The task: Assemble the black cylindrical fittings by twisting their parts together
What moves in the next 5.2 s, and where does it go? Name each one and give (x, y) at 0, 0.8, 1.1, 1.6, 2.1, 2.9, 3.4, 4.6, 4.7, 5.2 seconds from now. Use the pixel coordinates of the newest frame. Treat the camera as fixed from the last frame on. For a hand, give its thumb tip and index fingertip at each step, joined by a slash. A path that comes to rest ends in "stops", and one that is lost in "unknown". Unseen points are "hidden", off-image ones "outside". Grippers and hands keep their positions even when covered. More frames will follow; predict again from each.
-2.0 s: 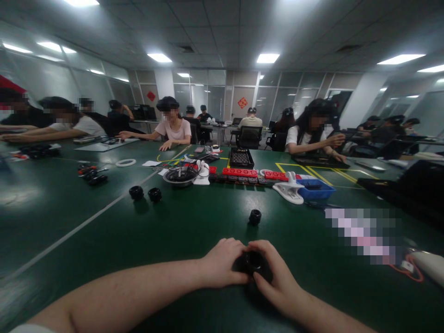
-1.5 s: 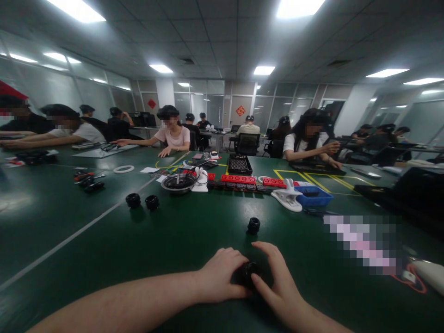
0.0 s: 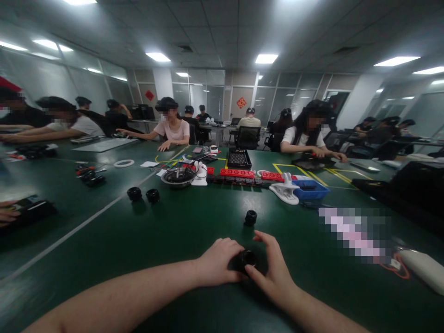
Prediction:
right hand: (249, 262)/(255, 234) (253, 267)/(250, 239) (261, 277)/(243, 256) (246, 264)/(252, 241) (261, 272)/(245, 263) (257, 272)/(244, 254) (249, 264)/(252, 239) (247, 265)/(251, 241) (248, 264)/(251, 242) (261, 265)/(245, 255)

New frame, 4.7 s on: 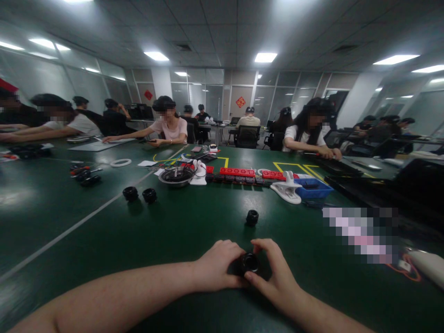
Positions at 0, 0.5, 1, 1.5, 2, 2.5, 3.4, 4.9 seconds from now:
right hand: (250, 268)/(253, 245) (264, 270)/(248, 259) (250, 267)/(253, 242) (260, 271)/(246, 251) (246, 276)/(253, 246) (259, 277)/(244, 254) (255, 273)/(247, 249) (254, 279)/(243, 254)

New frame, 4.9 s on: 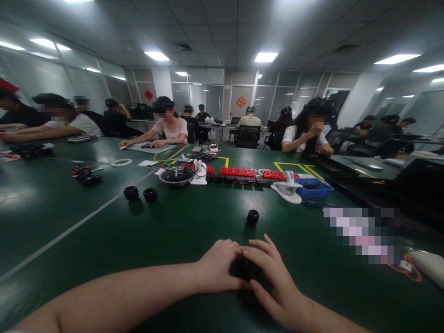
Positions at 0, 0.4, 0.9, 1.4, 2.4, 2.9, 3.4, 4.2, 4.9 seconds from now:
black threaded fitting body: (241, 267) (246, 265) (240, 268) (246, 265) (239, 267) (242, 267) (245, 263) (234, 248) (198, 245)
black fitting cap nut: (251, 266) (254, 262) (250, 267) (253, 262) (250, 262) (253, 264) (262, 246) (259, 248) (258, 246)
left hand: (250, 287)/(248, 260) (248, 283)/(244, 265) (247, 286)/(247, 265) (250, 284)/(247, 266) (249, 288)/(248, 265) (246, 288)/(243, 265) (242, 281)/(243, 258) (237, 265)/(240, 237) (200, 258)/(206, 240)
right hand: (255, 279)/(244, 253) (251, 268)/(252, 243) (263, 276)/(247, 259) (250, 268)/(256, 239) (262, 287)/(244, 273) (248, 278)/(247, 253) (261, 255)/(266, 242) (258, 254)/(257, 232) (258, 254)/(257, 231)

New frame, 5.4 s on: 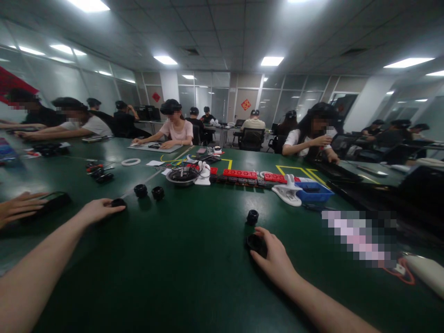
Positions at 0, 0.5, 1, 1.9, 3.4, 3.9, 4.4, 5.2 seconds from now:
black fitting cap nut: (256, 244) (256, 245) (255, 245) (248, 280) (123, 194) (122, 196) (124, 196) (125, 199)
left hand: (124, 205)/(114, 204) (124, 196)/(109, 195) (222, 249)/(228, 228) (240, 291)/(252, 276) (132, 194)/(118, 196) (130, 197)/(114, 200) (137, 195)/(116, 188) (254, 231)/(246, 200)
right hand: (256, 251)/(254, 229) (255, 250)/(254, 229) (254, 253)/(253, 232) (269, 248)/(262, 231) (264, 244)/(258, 233) stops

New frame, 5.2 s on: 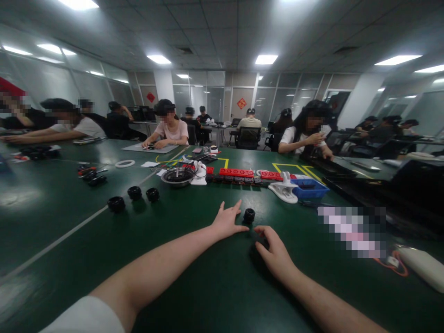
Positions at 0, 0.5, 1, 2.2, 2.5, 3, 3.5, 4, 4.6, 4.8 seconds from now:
black cylindrical fitting with cap: (249, 216) (252, 231) (245, 281) (243, 260) (243, 264) (243, 259) stops
left hand: (251, 230)/(243, 199) (259, 243)/(256, 230) (254, 309)/(251, 276) (245, 276)/(244, 255) (247, 277)/(242, 257) (246, 276)/(240, 258) (245, 275)/(243, 257) (250, 279)/(243, 255) (247, 276)/(239, 259) (247, 277)/(240, 259)
right hand: (261, 243)/(254, 232) (264, 238)/(260, 231) (262, 238)/(259, 235) (250, 268)/(240, 244) (259, 272)/(236, 258) (242, 264)/(246, 239) (249, 265)/(242, 243) (258, 264)/(245, 244) (244, 263)/(244, 242) (244, 263)/(243, 242)

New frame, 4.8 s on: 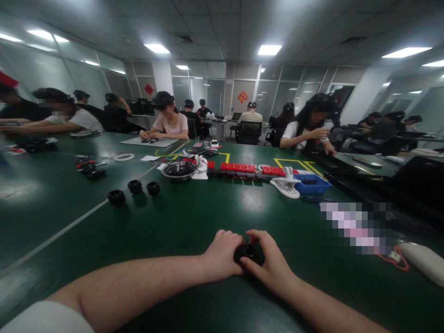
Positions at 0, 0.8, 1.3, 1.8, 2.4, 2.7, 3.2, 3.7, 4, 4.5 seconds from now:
right hand: (247, 257)/(246, 236) (254, 256)/(250, 234) (248, 256)/(249, 235) (258, 255)/(242, 242) (249, 257)/(251, 232) (250, 255)/(248, 236) (257, 262)/(245, 245) (247, 253)/(250, 233) (251, 256)/(247, 234) (254, 264)/(241, 243)

